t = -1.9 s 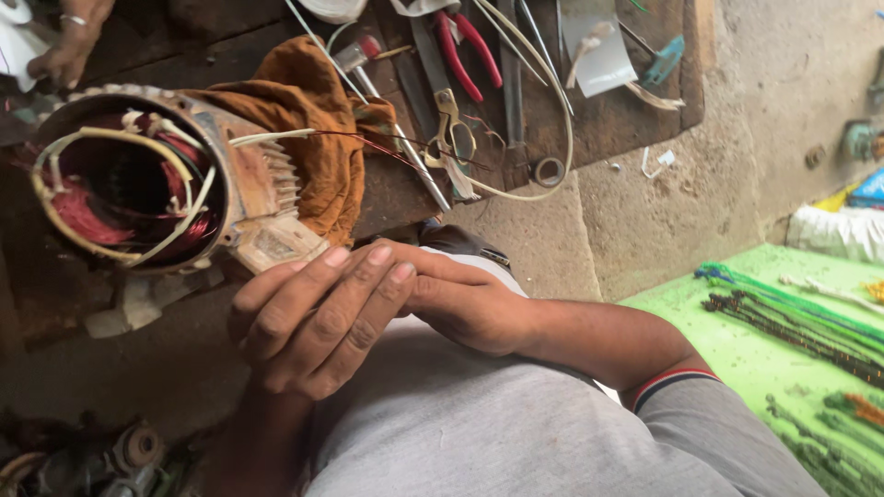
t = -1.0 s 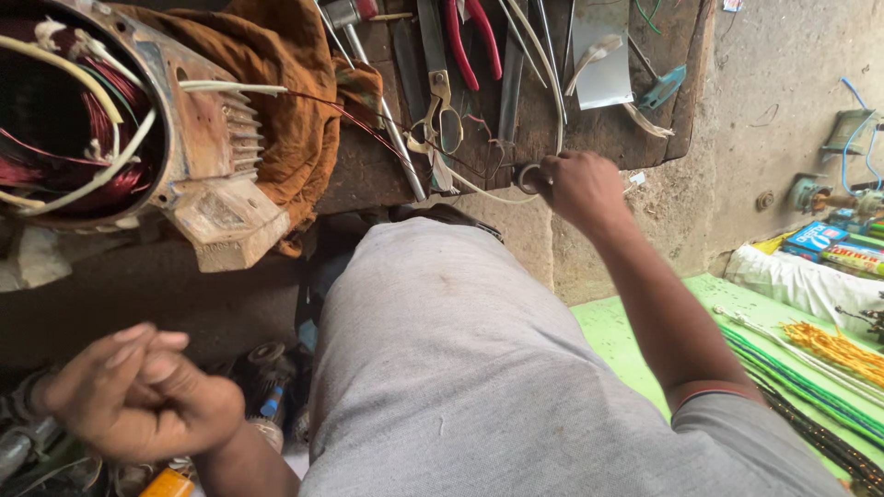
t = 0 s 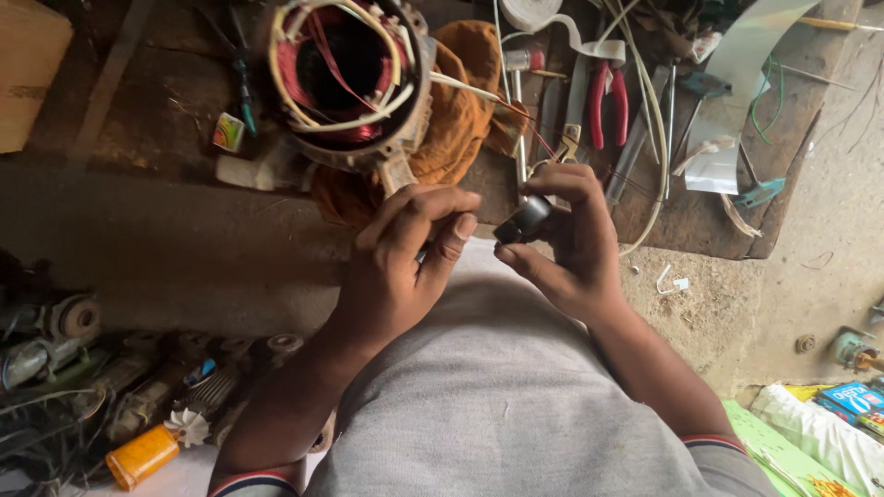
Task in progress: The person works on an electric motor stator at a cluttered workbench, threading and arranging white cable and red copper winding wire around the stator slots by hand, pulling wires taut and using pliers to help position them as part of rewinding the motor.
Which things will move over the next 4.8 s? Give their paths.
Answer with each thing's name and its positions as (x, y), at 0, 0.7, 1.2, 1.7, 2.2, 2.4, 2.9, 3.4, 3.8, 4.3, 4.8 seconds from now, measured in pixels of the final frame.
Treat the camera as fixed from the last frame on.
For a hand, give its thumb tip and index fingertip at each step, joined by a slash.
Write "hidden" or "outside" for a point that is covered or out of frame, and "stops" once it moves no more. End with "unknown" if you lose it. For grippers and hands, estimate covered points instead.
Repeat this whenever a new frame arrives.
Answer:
black electrical tape roll: (524, 220) (403, 194) (472, 197) (450, 131) (418, 36) (421, 50) outside (402, 29) (387, 2) outside (397, 56)
left hand: (476, 226)/(471, 197) (405, 210)/(397, 186) (461, 136)/(458, 122) (443, 24)/(436, 42) (431, 15)/outside (430, 28)/(432, 21) (432, 9)/outside (436, 4)/(418, 0) outside (414, 3)/outside outside
right hand: (505, 252)/(537, 191) (420, 231)/(422, 192) (465, 228)/(467, 211) (450, 148)/(463, 138) (403, 39)/(412, 22) (412, 73)/(417, 41) (386, 14)/outside (386, 23)/outside outside (392, 41)/outside (373, 39)/(405, 17)

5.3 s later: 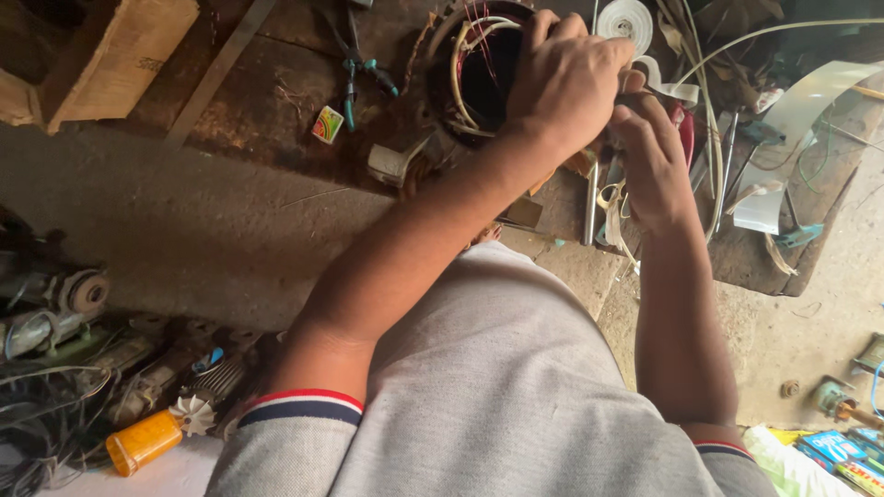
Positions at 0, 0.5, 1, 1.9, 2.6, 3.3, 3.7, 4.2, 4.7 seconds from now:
black electrical tape roll: (620, 113) (629, 126) (611, 278) (642, 148) (633, 119) (622, 95) (633, 106) (648, 42) (645, 60)
left hand: (647, 45)/(634, 54) (661, 56)/(632, 70) (643, 89)/(626, 60) (611, 74)/(610, 73) (620, 56)/(619, 51) (617, 56)/(621, 37) (613, 47)/(614, 44) (627, 48)/(612, 33) (611, 47)/(607, 22)
right hand: (602, 83)/(588, 65) (644, 111)/(603, 99) (604, 285)/(575, 257) (635, 159)/(623, 154) (611, 108)/(597, 105) (586, 63)/(590, 53) (602, 91)/(604, 64) outside (614, 56)/outside

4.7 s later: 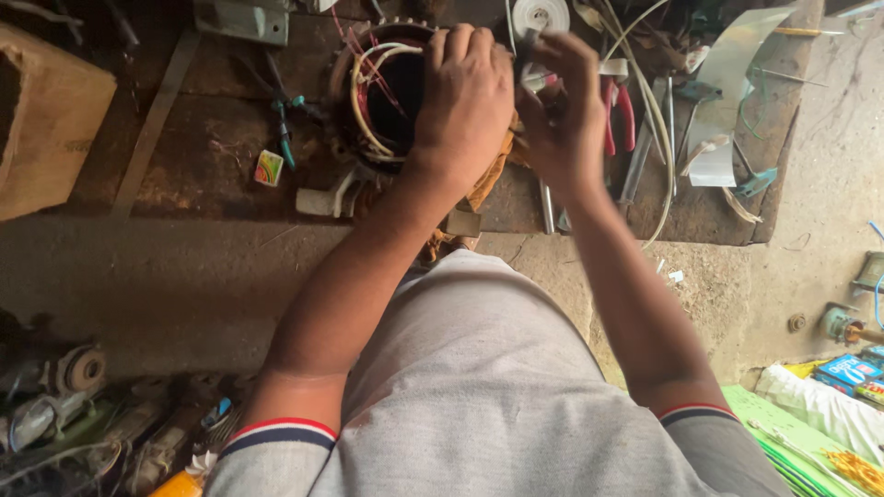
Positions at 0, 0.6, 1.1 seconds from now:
black electrical tape roll: (532, 62) (524, 87) (542, 106)
left hand: (510, 49)/(501, 26) (518, 50)/(504, 36) (566, 64)/(539, 67)
right hand: (504, 63)/outside (485, 80)/(487, 45) (518, 89)/(502, 35)

